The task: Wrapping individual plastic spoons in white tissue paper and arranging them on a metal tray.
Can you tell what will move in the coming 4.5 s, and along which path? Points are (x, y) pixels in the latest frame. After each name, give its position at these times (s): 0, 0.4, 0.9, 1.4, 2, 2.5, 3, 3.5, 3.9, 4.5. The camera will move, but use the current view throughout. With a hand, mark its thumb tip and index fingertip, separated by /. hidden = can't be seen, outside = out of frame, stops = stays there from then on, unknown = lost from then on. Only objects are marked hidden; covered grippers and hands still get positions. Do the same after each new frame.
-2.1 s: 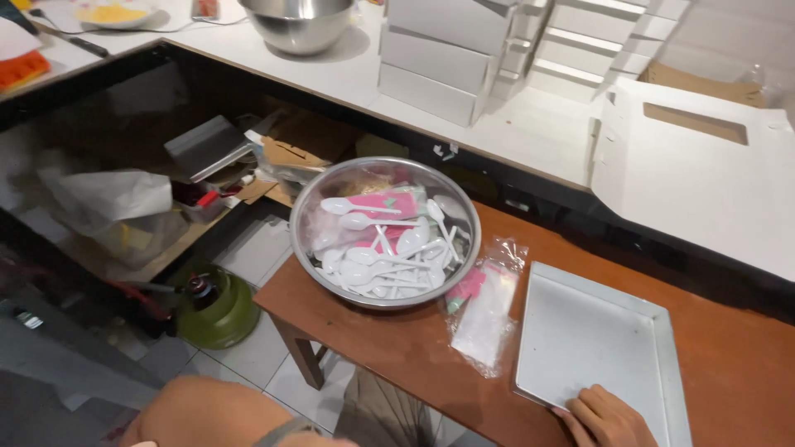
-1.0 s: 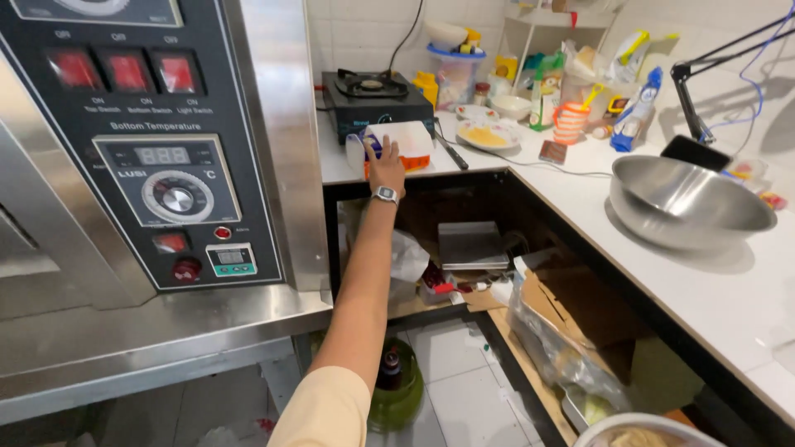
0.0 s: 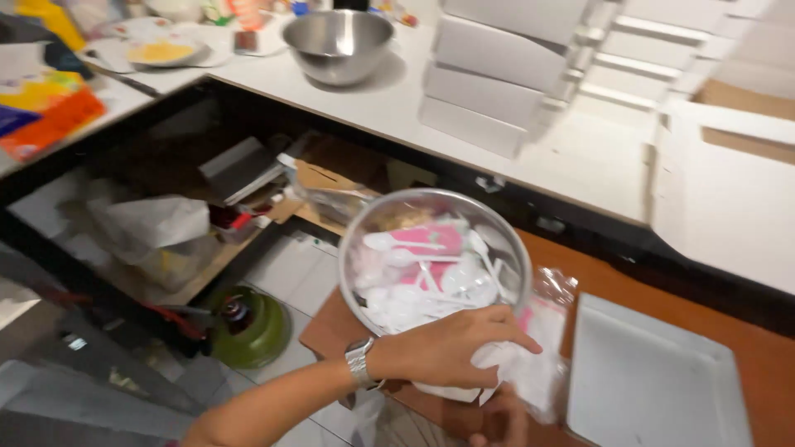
white tissue sheet: (478, 372) outside outside outside outside outside outside outside outside outside
left hand: (496, 372)/(537, 350) outside/(643, 383) outside (611, 415)/(622, 415) (599, 435)/(610, 442) outside outside outside (490, 389)/(489, 379) (651, 419)/(640, 414)

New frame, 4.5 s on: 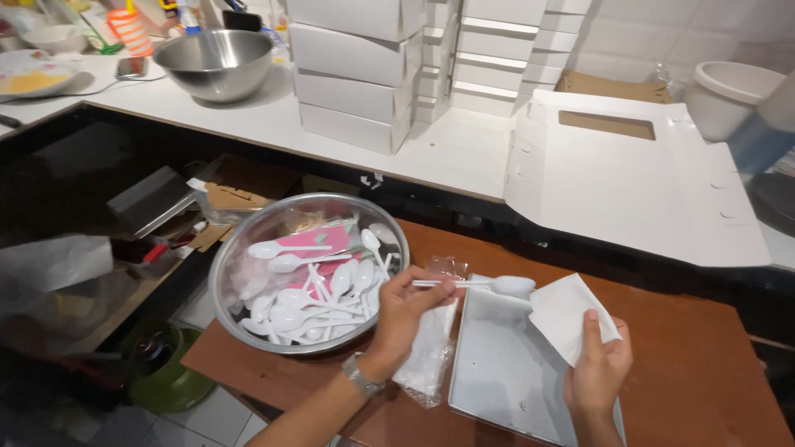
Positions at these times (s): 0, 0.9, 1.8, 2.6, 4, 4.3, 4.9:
white tissue sheet: (571, 317) (543, 335) (514, 306) (510, 320) (513, 315) (528, 326) (563, 301)
white plastic spoon: (484, 284) (484, 337) (489, 320) (494, 326) (495, 332) (501, 339) (496, 307)
left hand: (448, 282)/(442, 280) (491, 329)/(493, 363) (489, 317)/(487, 336) (494, 325)/(487, 353) (495, 339)/(489, 361) (498, 346)/(491, 371) (488, 323)/(499, 338)
right hand: (591, 312)/(589, 319) (523, 330)/(527, 322) (523, 326)/(501, 292) (537, 316)/(506, 320) (509, 325)/(507, 323) (526, 330)/(527, 330) (586, 309)/(558, 321)

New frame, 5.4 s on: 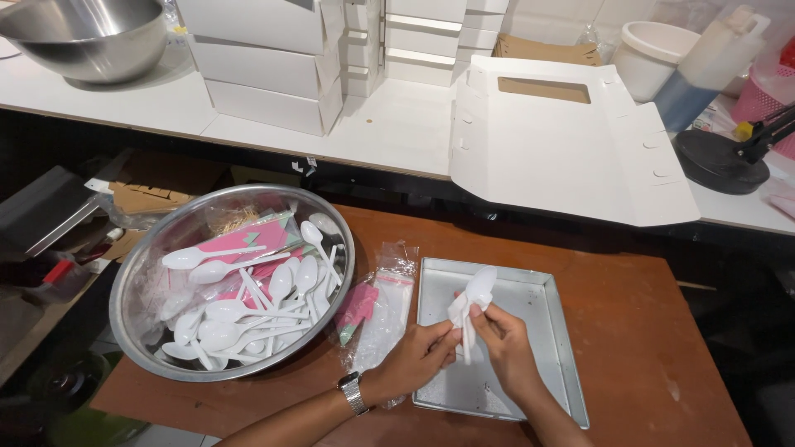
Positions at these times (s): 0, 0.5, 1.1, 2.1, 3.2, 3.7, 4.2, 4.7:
white tissue sheet: (467, 313) (464, 326) (486, 327) (506, 318) (473, 332) (476, 329) stops
white plastic spoon: (472, 302) (462, 317) (448, 267) (431, 310) (433, 289) stops
left hand: (460, 333)/(445, 355) (457, 291)/(481, 291) (437, 243)/(443, 266) (458, 271)/(454, 267) (474, 303)/(463, 323) (472, 311)/(451, 326) (481, 311)/(496, 295) (478, 308)/(483, 308)
right hand: (474, 307)/(454, 307) (464, 324)/(452, 324) (484, 312)/(482, 325) (508, 296)/(499, 298) (478, 331)/(470, 315) (494, 331)/(493, 334) (497, 301)/(496, 301) (494, 301)/(494, 302)

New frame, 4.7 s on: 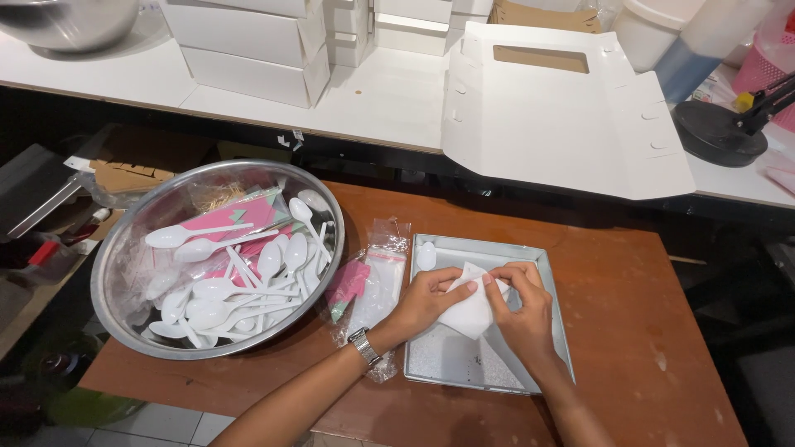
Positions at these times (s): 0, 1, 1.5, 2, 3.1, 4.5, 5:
white tissue sheet: (472, 302) (471, 298) (470, 304) (510, 283) (530, 259) (494, 219) (506, 204)
white plastic spoon: hidden hidden hidden hidden (457, 279) (460, 237) (463, 228)
left hand: (470, 285)/(476, 284) (467, 279)/(469, 278) (463, 275)/(464, 266) (284, 261)/(259, 267) (463, 286)/(467, 295) (458, 240)/(442, 271) (462, 230)/(458, 260)
right hand: (487, 278)/(486, 278) (484, 285)/(484, 275) (491, 281)/(484, 288) (530, 264)/(520, 260) (549, 259)/(531, 273) (504, 239)/(470, 222) (496, 231)/(479, 206)

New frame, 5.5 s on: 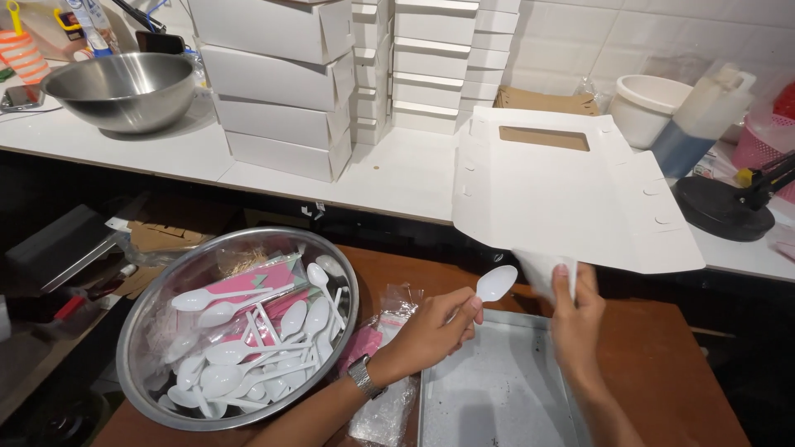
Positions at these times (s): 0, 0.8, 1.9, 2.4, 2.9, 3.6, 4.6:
white tissue sheet: (547, 274) (491, 295) (492, 286) (502, 280) (515, 286) (499, 304) (479, 320)
white plastic spoon: (479, 298) (477, 301) (474, 304) (471, 301) (474, 287) (492, 300) (455, 278)
left hand: (479, 300)/(475, 328) (477, 301)/(474, 331) (470, 301)/(478, 326) (472, 299)/(472, 326) (462, 292)/(475, 316) (479, 300)/(472, 270) (449, 274)/(469, 276)
right hand: (557, 269)/(535, 272) (519, 294)/(492, 290) (494, 304)/(484, 292) (498, 299)/(485, 282) (545, 281)/(514, 278) (496, 295)/(488, 311) (472, 312)/(467, 314)

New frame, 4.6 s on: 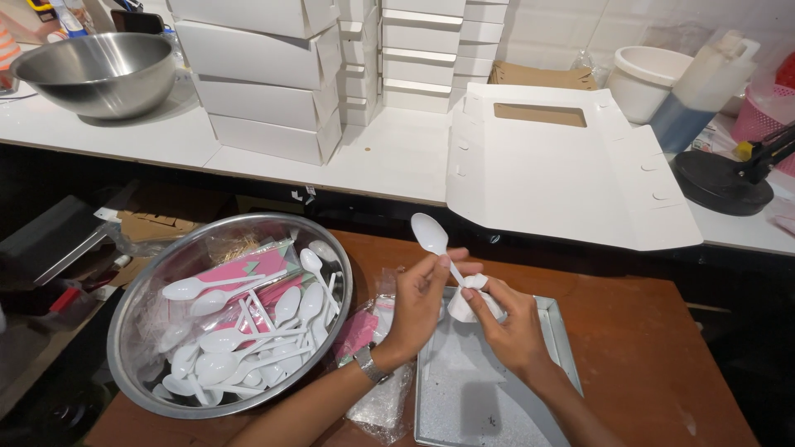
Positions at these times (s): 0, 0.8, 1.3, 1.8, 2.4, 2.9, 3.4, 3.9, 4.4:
white tissue sheet: (473, 302) (491, 256) (489, 271) (484, 261) (486, 277) (521, 301) (478, 332) (471, 337) (472, 341)
white plastic spoon: (448, 260) (466, 279) (464, 284) (456, 278) (465, 289) (469, 283) (452, 337) stops
left hand: (442, 255)/(463, 257) (465, 276)/(473, 297) (465, 280)/(467, 307) (464, 279)/(469, 277) (474, 290)/(481, 293) (472, 292)/(474, 293) (455, 306)/(454, 307) (438, 307)/(434, 304) (441, 297)/(444, 290)
right hand: (467, 293)/(462, 295) (482, 285)/(488, 279) (481, 298)/(476, 281) (490, 280)/(473, 267) (496, 285)/(482, 269) (514, 289)/(496, 287) (457, 319)/(454, 327) (455, 341)/(467, 341) (456, 337)/(462, 345)

